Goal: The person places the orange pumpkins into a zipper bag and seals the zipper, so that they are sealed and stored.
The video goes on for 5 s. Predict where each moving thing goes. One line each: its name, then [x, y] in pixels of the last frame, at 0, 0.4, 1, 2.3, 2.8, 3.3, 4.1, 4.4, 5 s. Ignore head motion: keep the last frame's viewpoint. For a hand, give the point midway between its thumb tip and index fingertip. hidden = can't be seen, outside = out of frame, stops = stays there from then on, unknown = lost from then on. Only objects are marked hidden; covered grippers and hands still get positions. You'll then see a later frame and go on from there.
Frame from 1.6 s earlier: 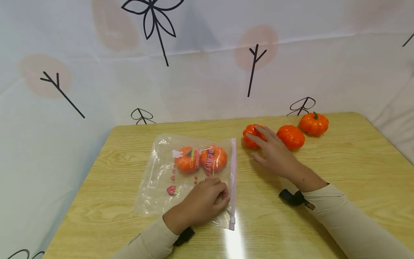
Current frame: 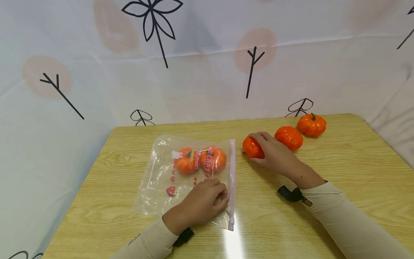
small orange pumpkin: [254, 147] [253, 149] [251, 152] [238, 163] [237, 166] [235, 167] [232, 167] stops
left hand: [232, 201] [230, 201] [229, 197] [225, 193] [226, 194] [228, 194] [228, 198] stops
right hand: [257, 148] [256, 149] [253, 152] [244, 158] [243, 162] [242, 164] stops

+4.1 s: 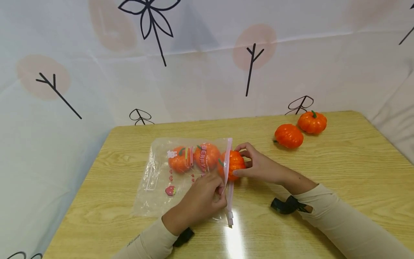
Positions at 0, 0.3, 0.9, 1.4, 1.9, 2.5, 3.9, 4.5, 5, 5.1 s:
small orange pumpkin: [232, 165] [230, 166] [229, 165] [228, 165] [227, 166] [228, 165] [225, 163] [223, 165] stops
small orange pumpkin: [207, 156] [207, 155] [207, 155] [206, 156] [205, 156] [206, 156] [203, 155] [200, 154] stops

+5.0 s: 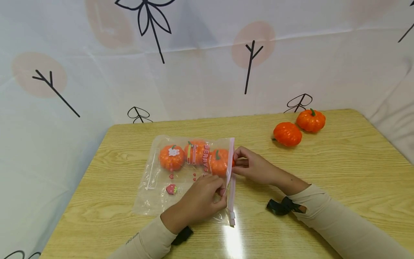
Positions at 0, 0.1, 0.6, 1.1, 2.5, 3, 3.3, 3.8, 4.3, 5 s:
small orange pumpkin: [221, 163] [220, 162] [217, 161] [214, 159] [210, 157] [210, 157] [210, 157] [209, 153] stops
small orange pumpkin: [287, 135] [287, 135] [287, 135] [287, 135] [287, 135] [287, 135] [287, 135] [287, 134] [289, 136] [283, 142]
small orange pumpkin: [197, 153] [197, 152] [193, 152] [190, 151] [186, 150] [186, 150] [186, 150] [186, 147] stops
small orange pumpkin: [172, 158] [172, 158] [169, 158] [165, 159] [162, 159] [162, 159] [162, 159] [162, 156] stops
left hand: [229, 199] [229, 199] [229, 198] [229, 198] [231, 195] [228, 193] stops
right hand: [240, 166] [240, 166] [238, 166] [236, 165] [246, 157] [266, 144] [277, 138] [284, 137] [289, 137] [282, 143]

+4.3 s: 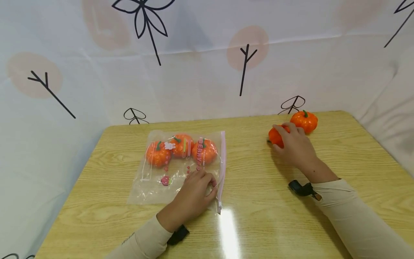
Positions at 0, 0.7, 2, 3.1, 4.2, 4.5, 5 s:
small orange pumpkin: [281, 136] [275, 141] [253, 155] [240, 163] [235, 167] [234, 167] [231, 171]
right hand: [281, 136] [274, 143] [252, 155] [240, 162] [234, 167] [233, 167] [233, 163]

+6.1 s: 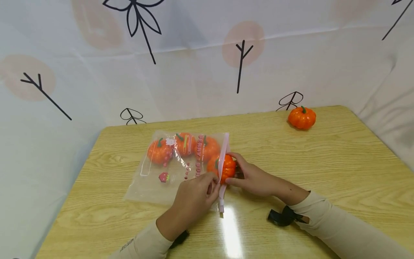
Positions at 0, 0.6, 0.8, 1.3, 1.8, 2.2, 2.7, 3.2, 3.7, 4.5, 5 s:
clear zipper bag with pink zip: [180, 169] [181, 169] [181, 169] [181, 168] [181, 168] [181, 166] [183, 160] stops
small orange pumpkin: [222, 169] [220, 171] [218, 171] [217, 171] [211, 172] [210, 170] [207, 166] [205, 166] [202, 166] stops
small orange pumpkin: [160, 152] [161, 151] [161, 151] [161, 151] [161, 151] [162, 149] [164, 144] stops
right hand: [231, 167] [230, 169] [231, 166] [233, 172] [230, 173] [230, 175] [230, 171] [230, 173] [229, 174] [246, 152] [261, 141]

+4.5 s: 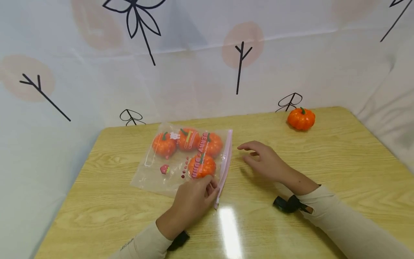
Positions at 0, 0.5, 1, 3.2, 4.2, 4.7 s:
small orange pumpkin: [301, 119] [301, 119] [301, 119] [300, 119] [293, 123] [285, 128]
right hand: [246, 153] [261, 142] [272, 135] [307, 122] [303, 124] [293, 129]

